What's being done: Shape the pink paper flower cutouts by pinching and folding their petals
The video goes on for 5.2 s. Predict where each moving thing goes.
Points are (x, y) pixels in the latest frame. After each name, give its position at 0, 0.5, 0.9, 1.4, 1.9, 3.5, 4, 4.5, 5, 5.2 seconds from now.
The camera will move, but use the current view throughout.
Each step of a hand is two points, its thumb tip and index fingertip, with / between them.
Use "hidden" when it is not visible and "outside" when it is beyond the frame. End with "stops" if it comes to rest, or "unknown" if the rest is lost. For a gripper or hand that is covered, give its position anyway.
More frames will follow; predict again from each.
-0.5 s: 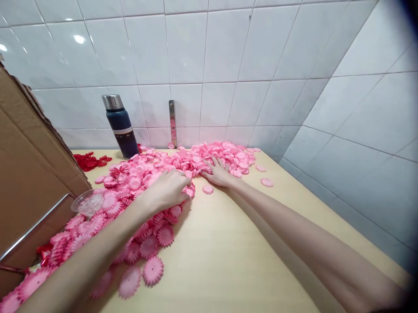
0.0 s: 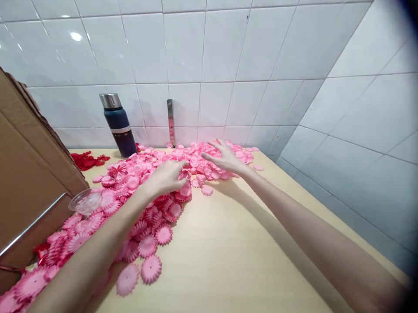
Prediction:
layered pink paper flower cutout: hidden (200, 137) (224, 128) (213, 159) (219, 179) hidden (243, 196) (225, 184) (228, 189) (229, 191)
left hand: (187, 178)/(189, 173) (211, 142)/(204, 142) (231, 131)/(232, 130) (223, 163)/(221, 162) (217, 180)/(221, 177) (212, 168)/(218, 167) (250, 195)/(239, 193) (227, 182)/(218, 180) (230, 186)/(221, 183) (230, 188)/(224, 189)
right hand: (201, 158)/(208, 141) (175, 250)/(186, 240) (201, 188)/(197, 183) (219, 190)/(213, 204) (262, 180)/(266, 181) (317, 146)/(288, 159) (255, 174)/(246, 177) (249, 178)/(241, 179) (236, 191)/(236, 188) (237, 195)/(240, 190)

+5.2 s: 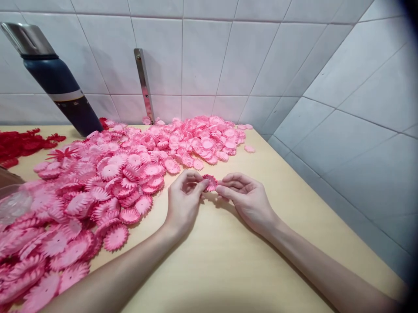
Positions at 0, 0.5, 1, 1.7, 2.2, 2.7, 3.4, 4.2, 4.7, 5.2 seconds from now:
layered pink paper flower cutout: (210, 183) (215, 181) (218, 183) (215, 181) (215, 182) (208, 185) (207, 184) (209, 184) (213, 187) hidden
left hand: (211, 180)/(203, 182) (214, 183)/(209, 183) (217, 184)/(213, 181) (212, 180)/(207, 177) (218, 186)/(217, 185) (220, 189)/(219, 195) (217, 186)/(219, 192) (214, 185)/(220, 185) (212, 185)/(218, 192) (161, 171)/(172, 162)
right hand: (218, 190)/(223, 182) (222, 185)/(232, 175) (223, 185)/(222, 186) (222, 185)/(219, 188) (222, 184)/(217, 187) (220, 194)/(210, 194) (222, 184)/(218, 180) (216, 192)/(212, 182) (219, 184)/(217, 176) (219, 181)/(218, 181)

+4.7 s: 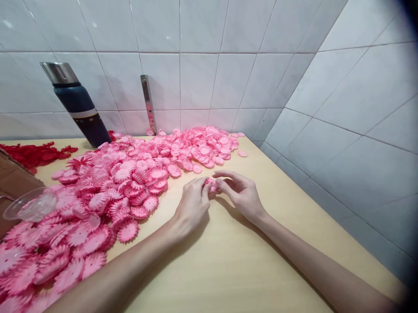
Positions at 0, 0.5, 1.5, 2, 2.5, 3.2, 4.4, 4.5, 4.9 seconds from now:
layered pink paper flower cutout: hidden hidden (206, 192) (206, 192) (206, 192) (218, 190) (213, 182) stops
left hand: (210, 183)/(216, 189) (166, 173)/(175, 166) (173, 154)/(179, 137) (157, 173)/(163, 174) (163, 176)/(172, 172) (220, 189)/(210, 184) (211, 183)/(209, 182) (212, 184)/(210, 182) (215, 184)/(211, 183)
right hand: (216, 182)/(214, 176) (216, 179)/(216, 181) (216, 181)/(216, 183) (215, 182)/(215, 185) (215, 183)/(215, 185) (225, 183)/(221, 177) (218, 183)/(219, 179) stops

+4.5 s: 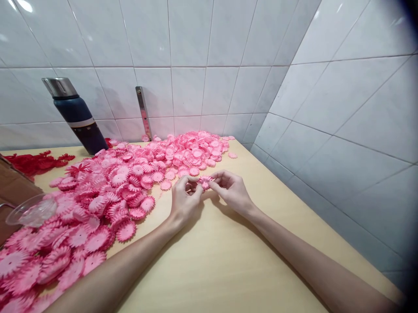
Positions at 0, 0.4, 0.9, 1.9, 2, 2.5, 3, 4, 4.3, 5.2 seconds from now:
left hand: (203, 184)/(201, 183) (206, 184)/(203, 183) (203, 186)/(204, 189) (207, 189)/(211, 185) (206, 184)/(211, 181) (210, 187)/(210, 181) (205, 183)/(209, 185) stops
right hand: (207, 183)/(210, 180) (209, 183)/(211, 180) (209, 184)/(212, 190) (213, 184)/(208, 186) (213, 183)/(209, 183) (212, 184)/(207, 175) (209, 184)/(209, 173) (214, 186)/(211, 180) (214, 186)/(212, 180) (214, 179)/(221, 178)

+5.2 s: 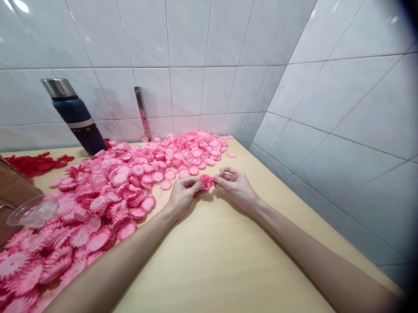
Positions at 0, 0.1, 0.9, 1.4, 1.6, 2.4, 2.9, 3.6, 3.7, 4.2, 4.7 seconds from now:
layered pink paper flower cutout: (206, 183) (206, 182) (203, 182) (200, 180) (204, 182) (211, 183) (213, 183) (211, 182) (211, 181) (207, 183) (216, 173)
round pink paper flower cutout: hidden hidden (211, 177) (214, 196) (208, 212) stops
left hand: (208, 181)/(208, 183) (207, 180)/(207, 184) (205, 180)/(203, 183) (205, 178)/(204, 182) (208, 181)/(206, 183) (206, 183)/(206, 179) (210, 187)/(209, 179) (212, 187)/(207, 178) (211, 186)/(204, 177) (209, 185)/(199, 178) (203, 179)/(200, 177)
right hand: (214, 178)/(221, 177) (214, 177)/(219, 178) (211, 174)/(221, 172) (213, 179)/(214, 181) (206, 185)/(204, 186) (209, 183)/(209, 182) (211, 180)/(212, 188) (210, 178)/(212, 190) (208, 180)/(208, 185) (210, 178)/(211, 185) (220, 169)/(219, 175)

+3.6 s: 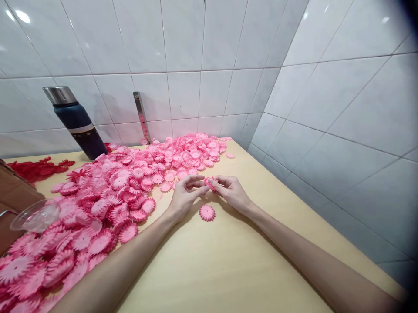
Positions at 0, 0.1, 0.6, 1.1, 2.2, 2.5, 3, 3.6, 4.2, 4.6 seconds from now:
layered pink paper flower cutout: (210, 183) (210, 182) (205, 184) (214, 175) (208, 186) (208, 188) (207, 186) (209, 188) (206, 183) (208, 179)
left hand: (211, 188)/(205, 179) (210, 187)/(203, 179) (208, 186)/(198, 180) (202, 181)/(199, 179) (209, 186)/(207, 189) (210, 184)/(207, 190) (206, 184)/(204, 190) (207, 184)/(208, 191) (203, 181)/(204, 188) (196, 180)/(196, 186)
right hand: (208, 180)/(211, 191) (207, 181)/(207, 186) (209, 180)/(210, 186) (218, 170)/(217, 176) (210, 180)/(209, 188) (208, 183)/(207, 190) (209, 182)/(209, 190) (208, 183)/(208, 188) (209, 181)/(210, 186) (214, 177)/(216, 181)

